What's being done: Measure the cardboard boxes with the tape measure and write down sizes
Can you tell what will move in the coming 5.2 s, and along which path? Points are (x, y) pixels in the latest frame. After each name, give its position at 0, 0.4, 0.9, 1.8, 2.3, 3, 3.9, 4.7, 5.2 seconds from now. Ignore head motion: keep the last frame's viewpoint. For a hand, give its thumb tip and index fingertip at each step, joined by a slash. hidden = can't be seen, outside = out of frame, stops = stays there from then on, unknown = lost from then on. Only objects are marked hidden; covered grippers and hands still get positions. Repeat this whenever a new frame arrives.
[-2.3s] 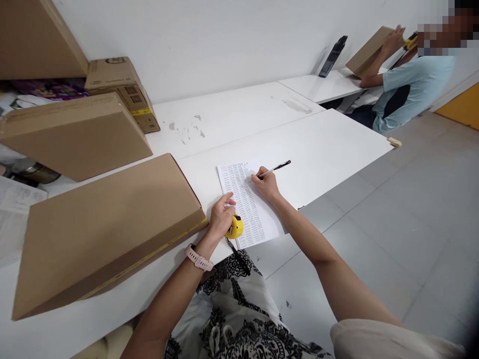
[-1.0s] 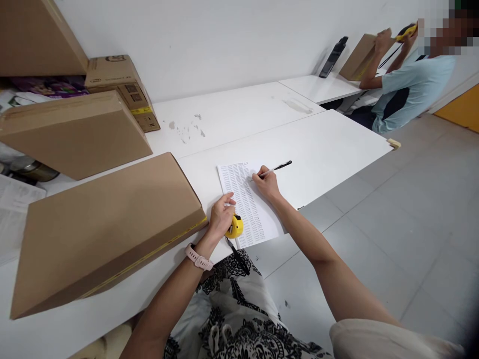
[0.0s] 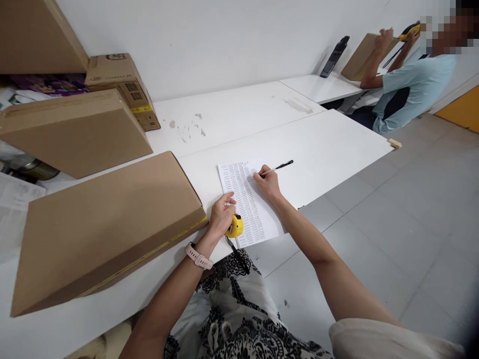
yellow tape measure: (236, 225) (236, 225) (236, 227) (228, 319) outside outside outside outside outside
black and clear pen: (273, 170) (274, 168) (273, 169) (241, 189) stops
left hand: (233, 210)/(235, 194) (233, 210)/(235, 194) (233, 210)/(235, 194) (224, 260)/(213, 235) (209, 329)/(209, 277) outside outside outside outside
right hand: (256, 175)/(262, 178) (257, 175)/(263, 178) (256, 175)/(263, 178) (237, 316)/(223, 304) outside/(201, 351) (187, 178)/(191, 171) (170, 190)/(181, 185) (166, 191)/(184, 187) (165, 193)/(182, 193)

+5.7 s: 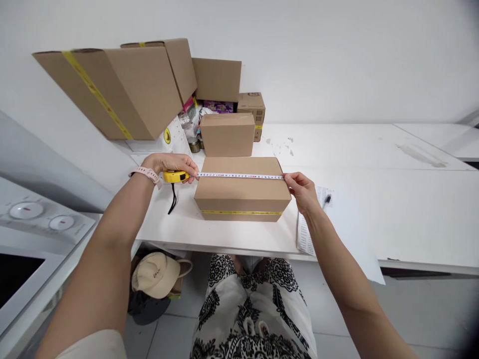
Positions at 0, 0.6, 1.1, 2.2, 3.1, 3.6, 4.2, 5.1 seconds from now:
yellow tape measure: (175, 177) (175, 177) (175, 177) (267, 265) (255, 249) (245, 265) (187, 280) (183, 252)
cardboard box with yellow tape: (242, 188) (242, 188) (242, 188) (242, 188) (242, 188) (242, 188) (242, 188) (253, 195)
left hand: (200, 179)/(193, 181) (202, 179)/(196, 183) (202, 179)/(192, 180) (268, 228)/(264, 209) (263, 217)/(253, 203) (255, 224)/(249, 208) (212, 256)/(211, 260) (197, 220)/(187, 222)
right hand: (284, 176)/(285, 180) (284, 176)/(286, 180) (283, 177)/(285, 181) (248, 157)/(243, 157) (248, 156)/(243, 157) (252, 142)/(250, 141) (292, 236)/(295, 230) (297, 220)/(303, 202)

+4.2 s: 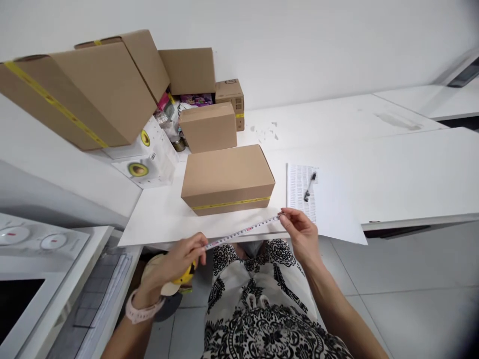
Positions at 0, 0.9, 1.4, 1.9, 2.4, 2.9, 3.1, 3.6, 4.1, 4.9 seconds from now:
yellow tape measure: (185, 274) (174, 249) (194, 230) (236, 220) (240, 213) (242, 207) (241, 210) (240, 194) (239, 193) (242, 201)
cardboard box with yellow tape: (228, 179) (236, 185) (239, 165) (238, 160) stops
left hand: (206, 248)/(206, 252) (182, 217)/(175, 221) (202, 195)/(190, 200) (244, 194)/(237, 193) (248, 190)/(238, 188) (251, 184)/(244, 183) (251, 185)/(245, 177) (242, 175)/(240, 170) (242, 176)/(239, 169) (248, 175)/(241, 170)
right hand: (279, 217)/(281, 211) (279, 202)/(284, 184) (276, 152)/(278, 148) (253, 131)/(243, 129) (242, 136)/(236, 137) (241, 136)/(236, 138) (243, 136)/(236, 138) (244, 134)/(237, 136) (244, 135)/(236, 139) (247, 121)/(244, 117)

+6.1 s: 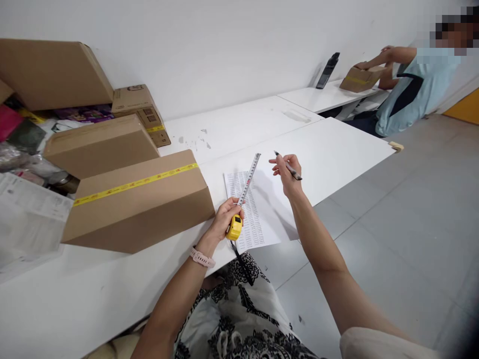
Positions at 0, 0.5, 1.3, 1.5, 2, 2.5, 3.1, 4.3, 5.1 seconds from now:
yellow tape measure: (235, 227) (232, 227) (235, 207) (235, 205) stops
black and clear pen: (288, 166) (280, 151) (254, 193) (267, 181) (278, 186) stops
left hand: (245, 206)/(242, 205) (237, 204)/(240, 209) (236, 203)/(232, 191) (236, 202)/(235, 192) (238, 201)/(235, 197) stops
right hand: (278, 156)/(284, 162) (263, 148)/(275, 149) (238, 192)/(249, 191) (263, 168)/(258, 177) (257, 181)/(262, 185) (259, 185)/(266, 189) stops

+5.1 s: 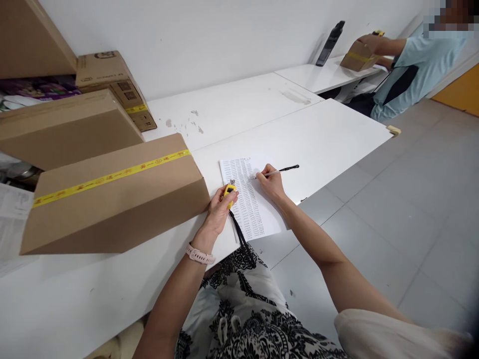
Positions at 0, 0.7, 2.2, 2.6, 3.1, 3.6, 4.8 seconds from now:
yellow tape measure: (230, 193) (230, 193) (230, 193) (230, 193) (230, 194) (227, 225) outside
black and clear pen: (276, 172) (277, 172) (279, 171) (278, 171) (266, 181) (253, 177) (253, 177)
cardboard box with yellow tape: (117, 195) (117, 195) (117, 195) (117, 195) (117, 195) (117, 195) (160, 259)
left hand: (237, 191)/(232, 187) (237, 191)/(232, 187) (237, 191)/(232, 186) (236, 191)/(232, 186) (235, 191)/(232, 187) (238, 235)/(232, 209) outside
right hand: (259, 175)/(265, 177) (259, 175)/(265, 177) (260, 174)/(267, 177) (260, 175)/(267, 177) (263, 170)/(258, 170) (239, 199)/(230, 198) (252, 235)/(239, 233)

